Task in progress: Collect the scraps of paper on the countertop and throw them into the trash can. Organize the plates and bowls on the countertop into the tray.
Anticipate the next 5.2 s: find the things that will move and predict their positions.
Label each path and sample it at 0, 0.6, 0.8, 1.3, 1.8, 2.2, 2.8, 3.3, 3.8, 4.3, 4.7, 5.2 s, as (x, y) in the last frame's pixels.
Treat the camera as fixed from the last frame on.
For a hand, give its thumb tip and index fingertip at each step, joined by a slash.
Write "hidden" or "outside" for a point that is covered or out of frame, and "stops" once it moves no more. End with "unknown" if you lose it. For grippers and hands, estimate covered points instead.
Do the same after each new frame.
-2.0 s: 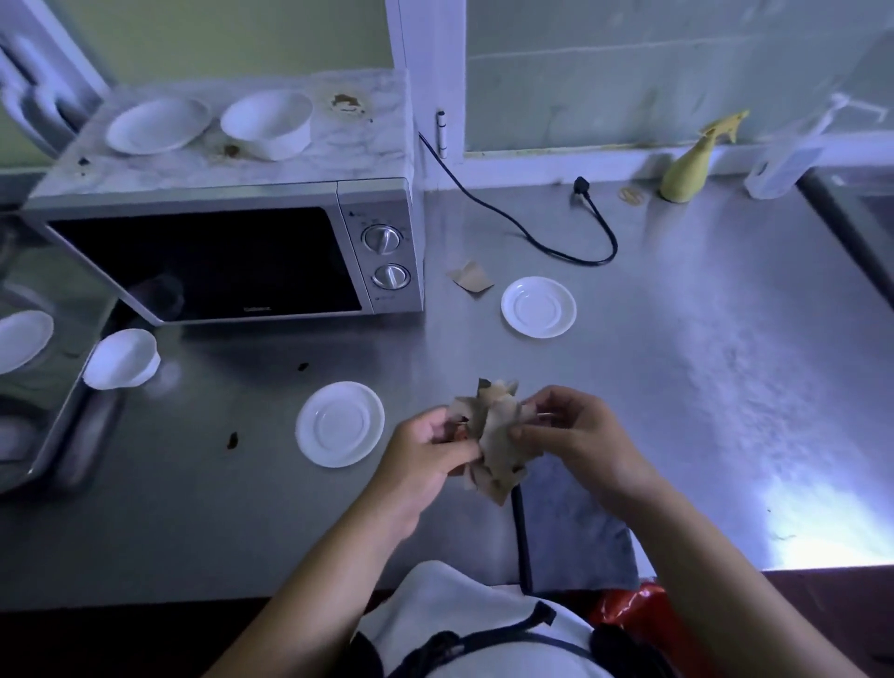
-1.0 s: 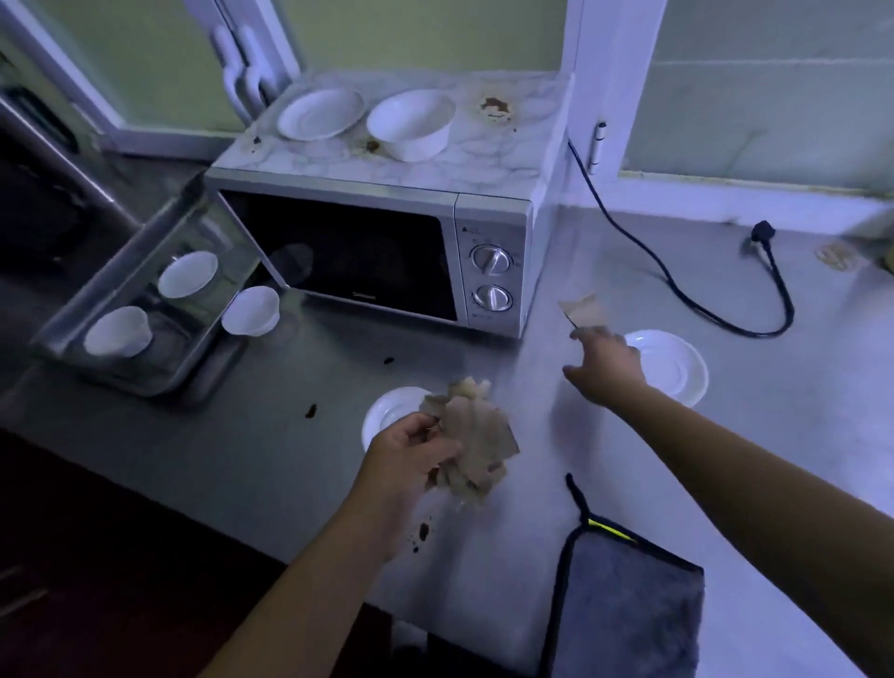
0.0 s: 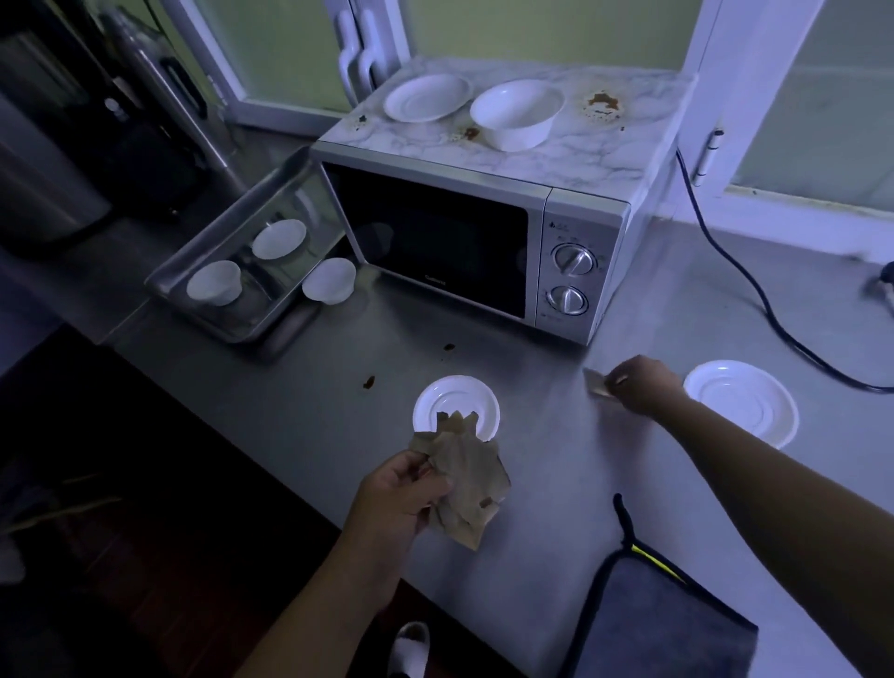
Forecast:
bunch of brown paper scraps: (464, 477) (460, 470) (460, 493) (484, 640) outside outside outside outside outside hidden hidden hidden
single brown paper scrap: (598, 383) (369, 483) (341, 526) hidden hidden hidden hidden hidden hidden hidden hidden hidden
left hand: (446, 483)/(456, 457) (380, 508)/(400, 498) (353, 539)/(379, 521) outside outside outside outside outside outside (330, 571)/(345, 573) (342, 487)/(353, 481) (405, 391)/(403, 393)
right hand: (622, 384)/(608, 388) (429, 514)/(423, 499) (384, 577)/(371, 560) outside outside outside outside outside outside outside/(381, 668) (435, 563)/(428, 552) (489, 419)/(502, 414)

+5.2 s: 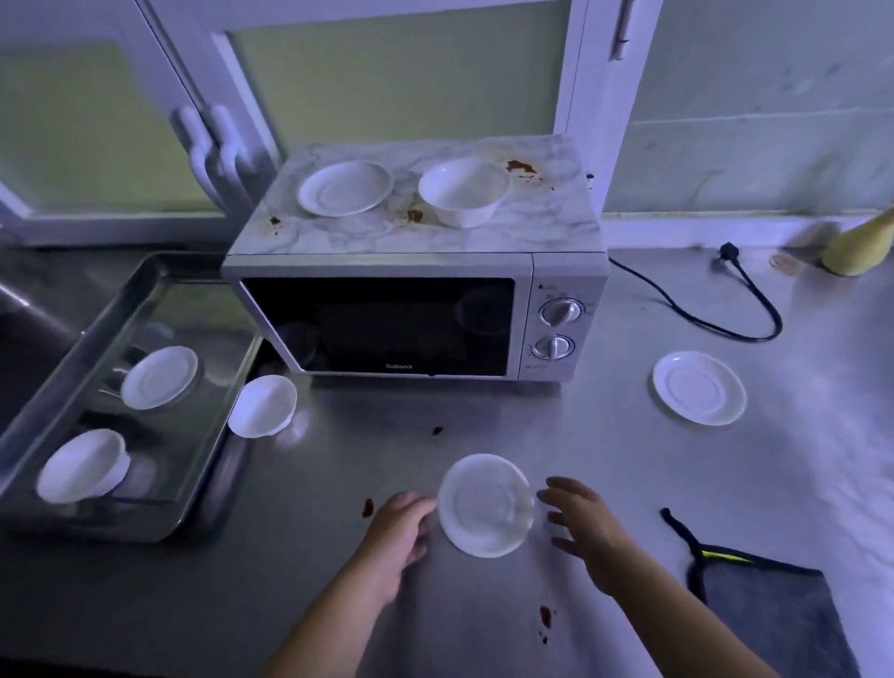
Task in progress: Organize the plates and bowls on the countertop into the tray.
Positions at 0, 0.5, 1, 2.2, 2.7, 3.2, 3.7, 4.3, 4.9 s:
white saucer: (485, 505) (475, 500) (233, 595) (148, 377) (151, 389) (139, 480) stops
small white bowl: (82, 467) (82, 467) (82, 467) (82, 464) (90, 468) (64, 454) (77, 455) (64, 453) hidden
small white bowl: (264, 407) (264, 407) (264, 407) (264, 407) (264, 407) (264, 407) (264, 407) (249, 408) (56, 452)
left hand: (433, 503)/(432, 506) (434, 484)/(444, 488) (160, 611)/(185, 589) (34, 469)/(46, 449) (40, 471)/(68, 443) (22, 443)/(58, 422) (45, 448)/(67, 427) (25, 459)/(39, 437) (22, 455)/(38, 442)
right hand: (539, 495)/(541, 481) (502, 475)/(498, 477) (277, 577)/(265, 567) (187, 371)/(188, 362) (190, 367)/(192, 360) (178, 440)/(180, 434) (254, 438)/(260, 442) (262, 431)/(257, 421) (81, 444)/(96, 432)

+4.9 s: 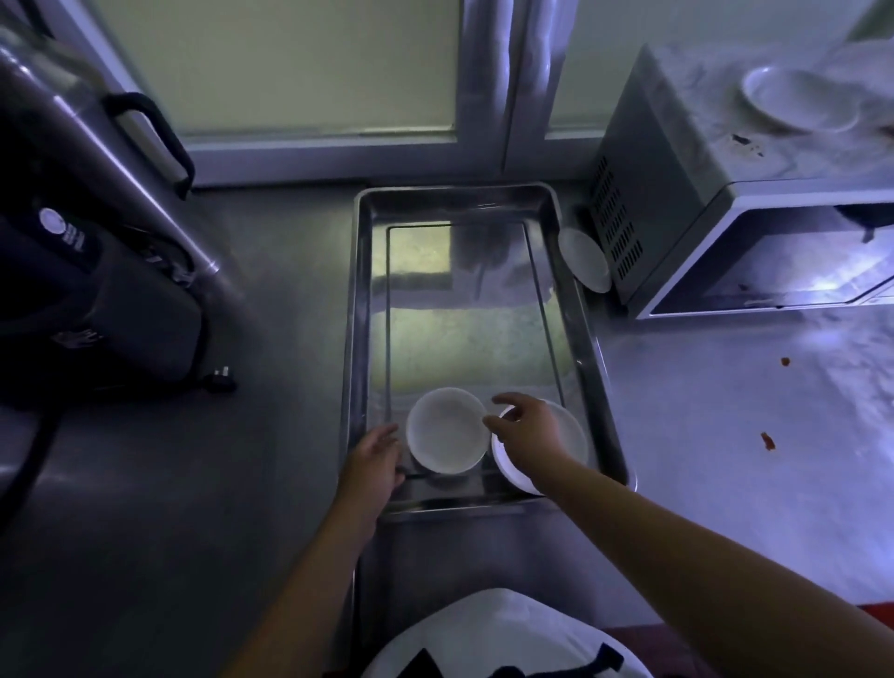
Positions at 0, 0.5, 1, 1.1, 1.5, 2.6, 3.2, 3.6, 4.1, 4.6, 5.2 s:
small white bowl: (448, 431) (448, 430) (448, 432) (448, 432) (451, 436) (451, 436) (451, 436) (447, 431) (449, 428) (435, 435) (422, 431)
white saucer: (584, 260) (584, 260) (584, 260) (584, 260) (584, 260) (621, 282) (569, 404) (543, 439) (523, 448) (514, 429) (520, 420)
left hand: (395, 440)/(400, 423) (410, 444)/(407, 411) (419, 457)/(421, 410) (419, 461)/(418, 411) (460, 370)/(467, 361) (598, 299)/(617, 285) (558, 456)/(582, 441) (490, 480)/(425, 401) (481, 460)/(436, 380) (464, 471)/(424, 390) (489, 441)/(461, 395)
right hand: (486, 418)/(488, 403) (490, 439)/(478, 412) (491, 426)/(472, 399) (490, 425)/(472, 400) (557, 403)/(549, 396) (702, 383)/(688, 377) (622, 424)/(617, 423) (582, 406)/(573, 410) (499, 484)/(518, 390) (483, 471)/(501, 380) (558, 443)/(583, 399)

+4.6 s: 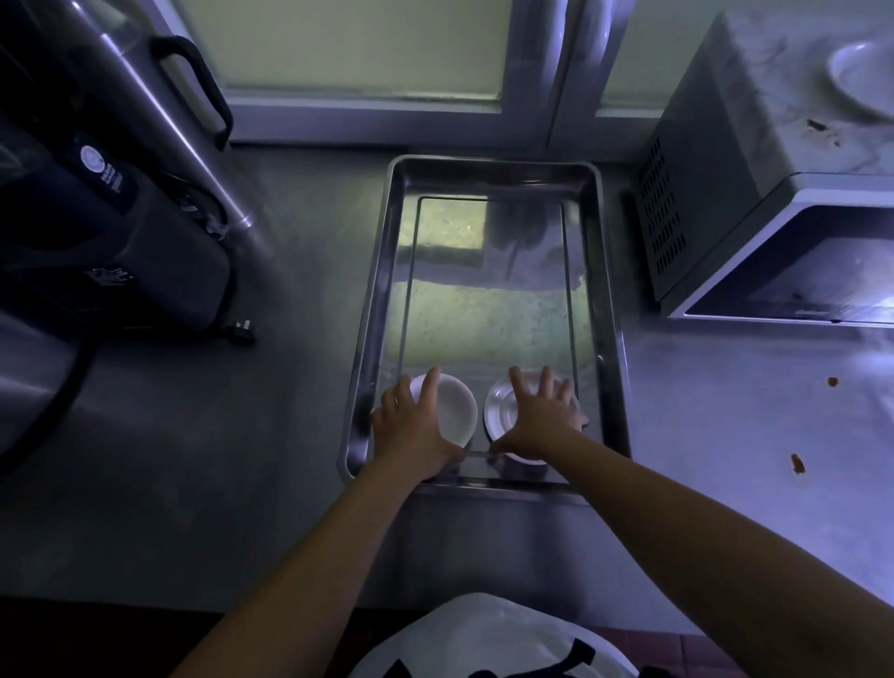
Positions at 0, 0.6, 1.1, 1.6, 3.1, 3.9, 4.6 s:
white saucer: outside outside outside outside outside outside (614, 615)
left hand: (464, 450)/(433, 364) (492, 424)/(470, 373) (742, 555)/(758, 552) outside outside outside outside/(584, 675)
right hand: (485, 453)/(514, 364) (562, 434)/(596, 392) outside/(889, 614) outside outside outside (686, 599)/(675, 591)

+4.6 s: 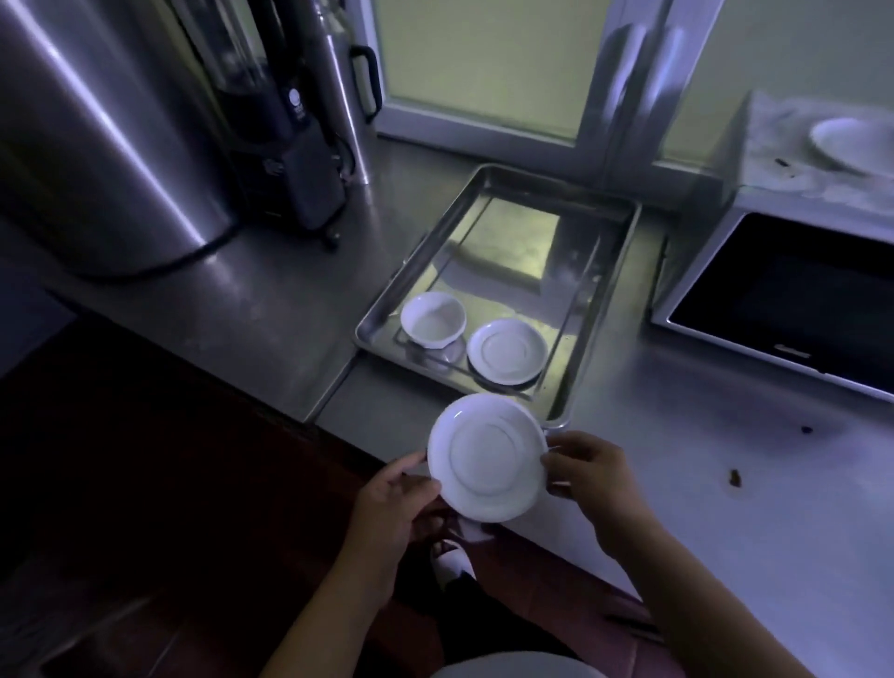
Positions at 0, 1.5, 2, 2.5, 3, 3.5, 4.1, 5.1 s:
white saucer: (487, 457) (498, 354) (510, 341) stops
white saucer: (855, 145) (855, 145) (855, 145) (855, 145) (859, 158) (781, 112) (357, 280) (434, 326)
small white bowl: outside outside outside outside outside outside (461, 326) (413, 284)
left hand: (441, 487)/(440, 459) (418, 328)/(418, 293) (543, 284)/(554, 249) (738, 181)/(749, 160) (813, 142)/(789, 133) (725, 99)/(733, 85) (321, 296)/(325, 288) (396, 313)/(406, 304)
right hand: (546, 465)/(538, 452) (466, 350)/(510, 313) (691, 322)/(700, 315) outside outside outside (483, 338)/(482, 331) (471, 322)/(467, 322)

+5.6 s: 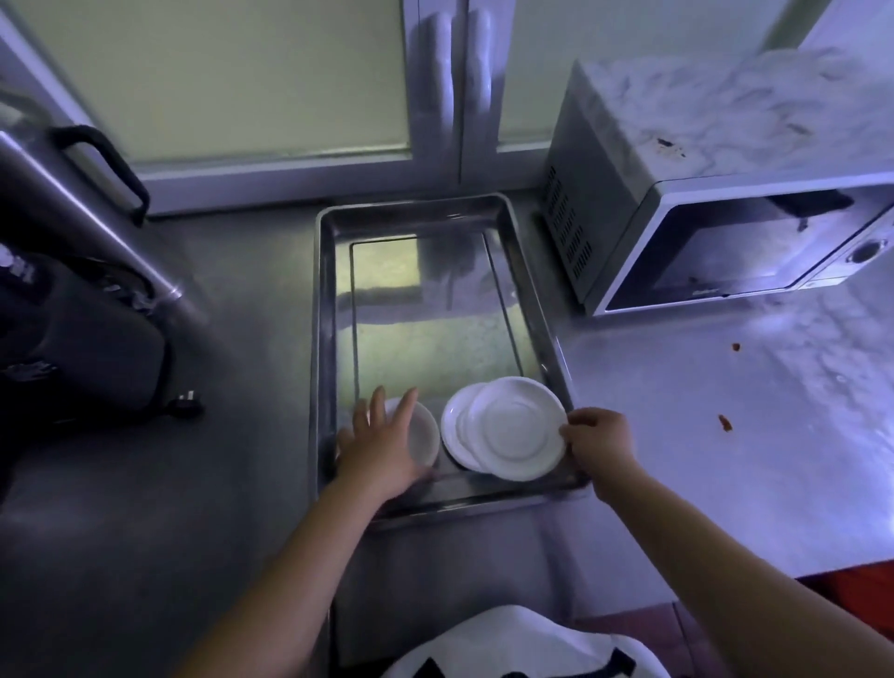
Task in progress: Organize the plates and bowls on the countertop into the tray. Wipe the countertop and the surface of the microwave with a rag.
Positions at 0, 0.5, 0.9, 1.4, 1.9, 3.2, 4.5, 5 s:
white saucer: (515, 428) (484, 425) (480, 425) (483, 428) (495, 433) (495, 433) hidden hidden
left hand: (440, 472)/(410, 387) (435, 473)/(409, 394) (442, 465)/(405, 393) (445, 464)/(407, 394) (453, 446)/(396, 392) (509, 579)/(517, 568) outside outside
right hand: (567, 442)/(556, 431) (493, 430)/(510, 378) (464, 478)/(458, 385) (468, 480)/(461, 387) (469, 447)/(482, 374) (690, 607)/(672, 586) outside outside

